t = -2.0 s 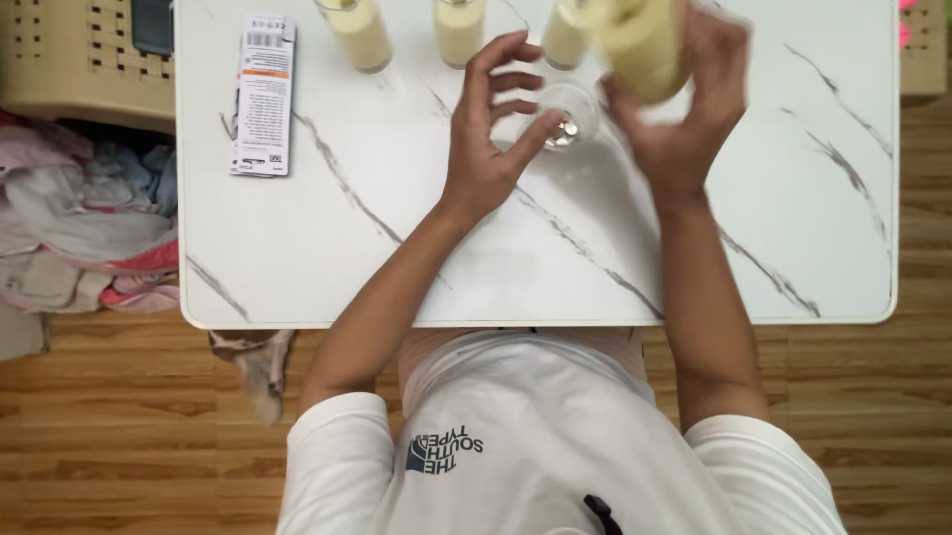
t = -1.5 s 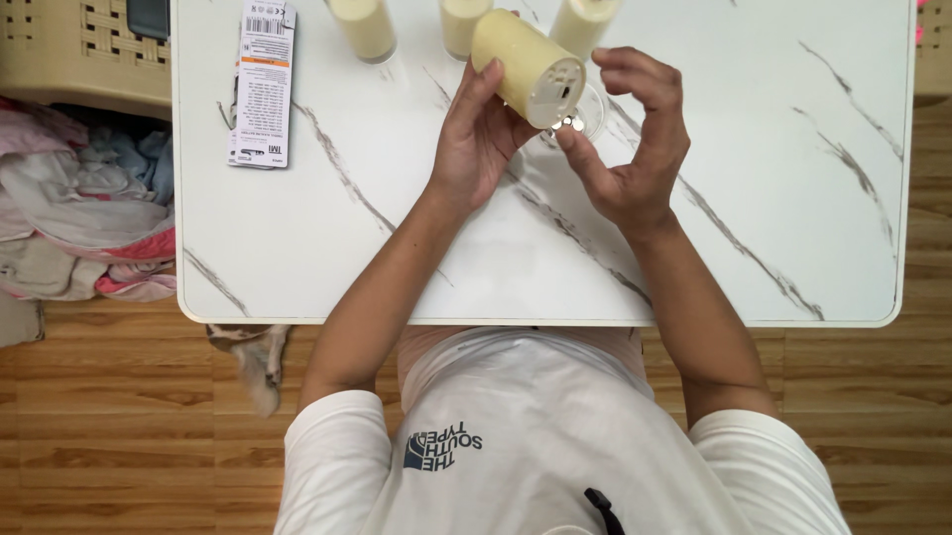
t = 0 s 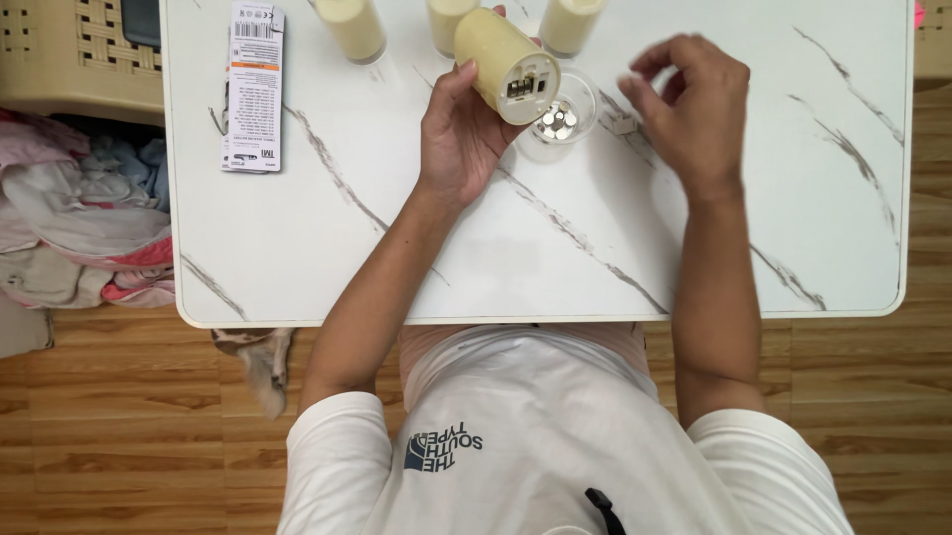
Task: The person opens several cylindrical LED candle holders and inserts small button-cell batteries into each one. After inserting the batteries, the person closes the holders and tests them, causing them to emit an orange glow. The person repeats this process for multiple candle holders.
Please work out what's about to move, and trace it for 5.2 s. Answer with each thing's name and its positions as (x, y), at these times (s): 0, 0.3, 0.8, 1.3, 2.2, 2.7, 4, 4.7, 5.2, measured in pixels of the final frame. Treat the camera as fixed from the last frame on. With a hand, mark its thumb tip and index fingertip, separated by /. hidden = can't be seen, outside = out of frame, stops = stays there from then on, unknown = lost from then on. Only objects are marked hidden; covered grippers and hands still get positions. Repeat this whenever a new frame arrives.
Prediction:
cream LED candle: (506, 64) (523, 70) (508, 59) (528, 68) (527, 65) (511, 66) (501, 83) (523, 104) (678, 25)
small white battery cover: hidden hidden hidden hidden (620, 120) (617, 122) (526, 129) hidden hidden
left hand: (470, 64)/(502, 11) (496, 93)/(496, 3) (485, 59)/(487, 5) (536, 101)/(489, 11) (541, 98)/(494, 18) (470, 52)/(509, 16) (476, 62)/(488, 44) (588, 142)/(518, 47) (522, 83)/(501, 39)
right hand: (621, 80)/(640, 69) (532, 129)/(561, 54) (575, 81)/(586, 70) (581, 82)/(581, 70) (615, 72)/(611, 55) (619, 135)/(631, 116) (525, 128)/(534, 117) (515, 140)/(548, 66) (654, 40)/outside

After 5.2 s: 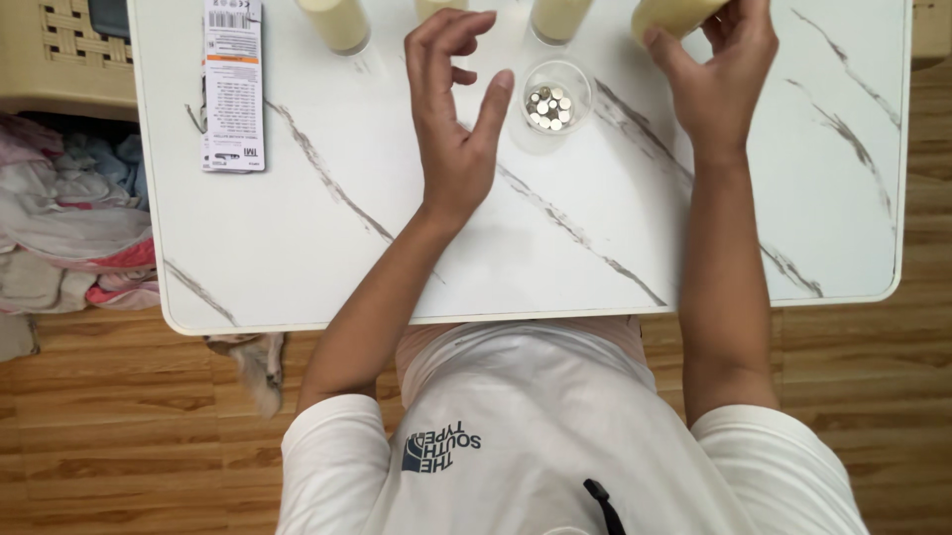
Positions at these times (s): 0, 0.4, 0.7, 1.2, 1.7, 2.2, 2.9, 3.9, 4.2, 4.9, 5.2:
clear plastic cup: (555, 98) (555, 98) (555, 98) (555, 106) (554, 110) (545, 114) (543, 115) (577, 102) (603, 86) (324, 63) (289, 71)
bunch of silver button batteries: (547, 107) (547, 107) (547, 107) (540, 118) (553, 109) (541, 121) (528, 134) (518, 133) stops
left hand: (512, 77)/(490, 32) (509, 83)/(501, 40) (510, 84)/(502, 44) (507, 91)/(507, 44) (507, 129)/(507, 64) (535, 154)/(511, 81) (534, 152)/(511, 82) (537, 152)/(515, 75) (544, 120)/(534, 53) (357, 98)/(295, 35) (333, 113)/(238, 29)
right hand: (648, 30)/outside (643, 23)/outside (642, 21)/outside (547, 166)/(560, 52) (568, 135)/(551, 45) (579, 135)/(539, 67) (580, 134)/(535, 70) (611, 113)/(574, 63) (580, 133)/(599, 52) (539, 117)/(548, 76) (549, 111)/(554, 81)

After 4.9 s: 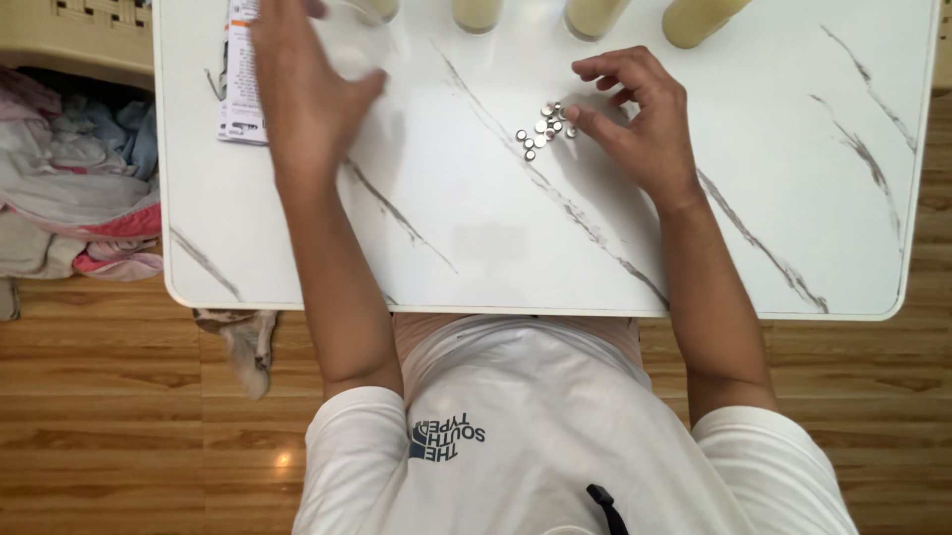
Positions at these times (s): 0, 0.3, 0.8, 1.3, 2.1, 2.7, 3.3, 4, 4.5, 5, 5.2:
clear plastic cup: (351, 42) (310, 48) (307, 61) stops
left hand: (380, 81)/(322, 11) (352, 95)/outside (477, 65)/(468, 46) (538, 131)/(553, 123) (511, 119)/(518, 112) (519, 141)/(516, 131) (523, 143)/(523, 134) (514, 148)/(507, 136) (512, 129)/(512, 124) (507, 110)/(505, 94) (505, 99)/(501, 85)
right hand: (566, 112)/(578, 71) (575, 107)/(582, 76) (558, 103)/(558, 87) (566, 105)/(559, 91) (566, 134)/(564, 114) (559, 145)/(567, 128) (540, 171)/(543, 156) (539, 182)/(540, 165) (553, 172)/(554, 160) (546, 159)/(550, 140) (533, 154)/(542, 135)

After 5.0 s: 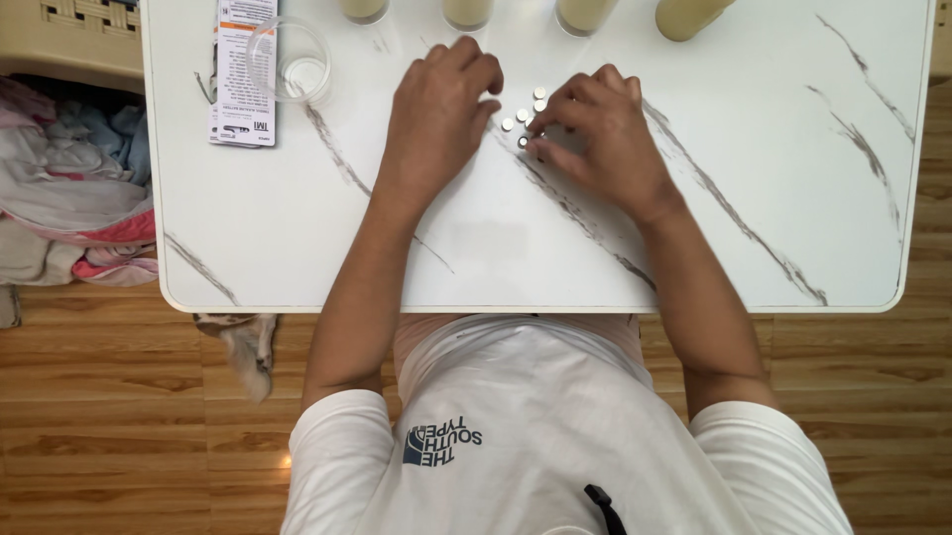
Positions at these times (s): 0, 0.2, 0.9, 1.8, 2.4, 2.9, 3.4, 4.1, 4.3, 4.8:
cream LED candle: (690, 16) (690, 16) (690, 16) (690, 16) (644, 43) (538, 99) (540, 106) (513, 65) stops
small white battery cover: hidden hidden hidden hidden hidden (559, 106) (565, 113) (610, 83) hidden hidden
bunch of silver button batteries: (524, 119) (520, 116) (512, 123) (544, 125) stops
left hand: (495, 108)/(492, 92) (493, 97)/(488, 82) (497, 99)/(488, 87) (544, 161)/(549, 84) (540, 108)/(551, 38) (542, 121)/(548, 45) (528, 114)/(545, 56) (509, 92)/(506, 24) stops
right hand: (535, 157)/(539, 137) (523, 152)/(531, 133) (516, 164)/(521, 149) (679, 12)/outside (625, 70)/(689, 5) (557, 128)/(588, 85) (563, 106)/(586, 100) (621, 82)/(620, 66) (584, 104)/(584, 91) (571, 116)/(570, 104)

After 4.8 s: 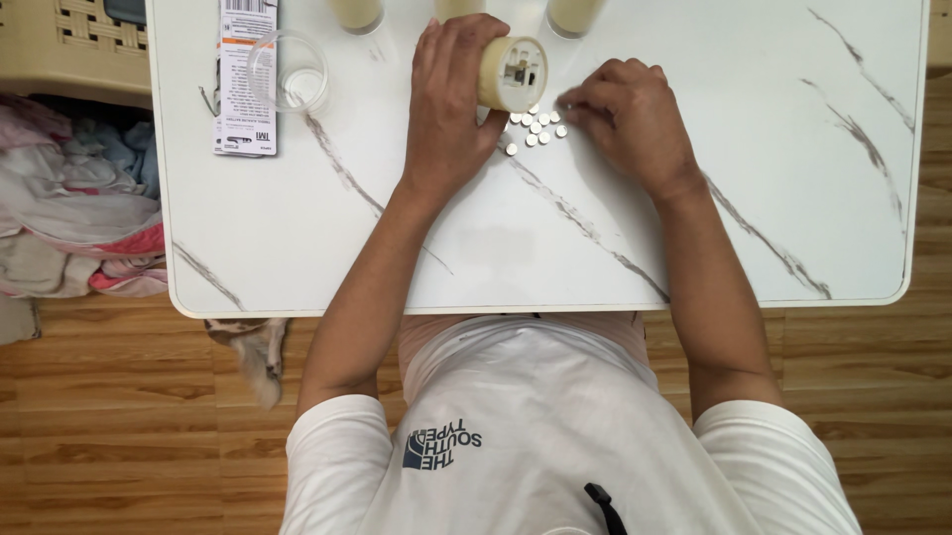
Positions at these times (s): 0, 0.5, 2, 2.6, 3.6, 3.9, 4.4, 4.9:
cream LED candle: (507, 73) (506, 76) (505, 84) (516, 92) (509, 82) (508, 82) (513, 87) (516, 91)
left hand: (504, 99)/(499, 30) (535, 109)/(502, 29) (512, 102)/(507, 37) (517, 112)/(519, 49) (517, 103)/(512, 35) (518, 101)/(513, 37) (521, 113)/(516, 44) (528, 115)/(521, 47)
right hand: (570, 119)/(569, 107) (550, 119)/(557, 107) (563, 137)/(567, 117) (559, 93)/(574, 83) (551, 106)/(534, 88) (547, 101)/(537, 91) (550, 83)/(557, 74) (537, 94)/(541, 88)

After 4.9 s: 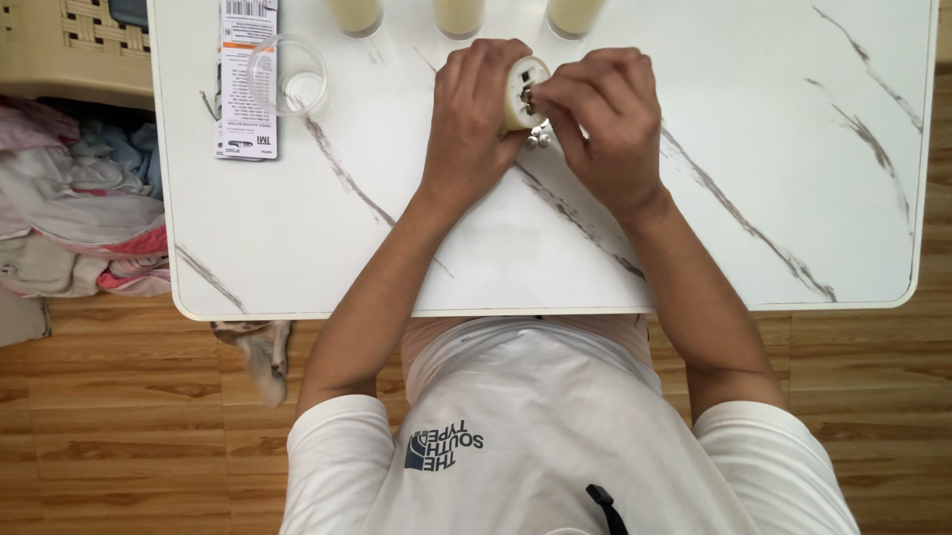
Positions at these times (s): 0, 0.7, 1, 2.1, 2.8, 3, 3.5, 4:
cream LED candle: (519, 92) (505, 86) (510, 89) (531, 115) (535, 104) (535, 107) (512, 86) (546, 83)
small white battery cover: hidden (613, 91) (606, 94) (545, 115) (539, 102) (540, 105) (521, 81) hidden
left hand: (531, 116)/(524, 49) (517, 110)/(505, 39) (515, 108)/(523, 41) (512, 129)/(559, 81) (522, 134)/(557, 56) (523, 135)/(557, 61) (533, 122)/(521, 41) (488, 67)/(528, 37)
right hand: (540, 95)/(544, 89) (640, 69)/(638, 53) (607, 104)/(619, 82) (543, 117)/(560, 105) (572, 101)/(572, 100) (568, 102)/(571, 103) (571, 101)/(579, 73) (516, 146)/(571, 46)

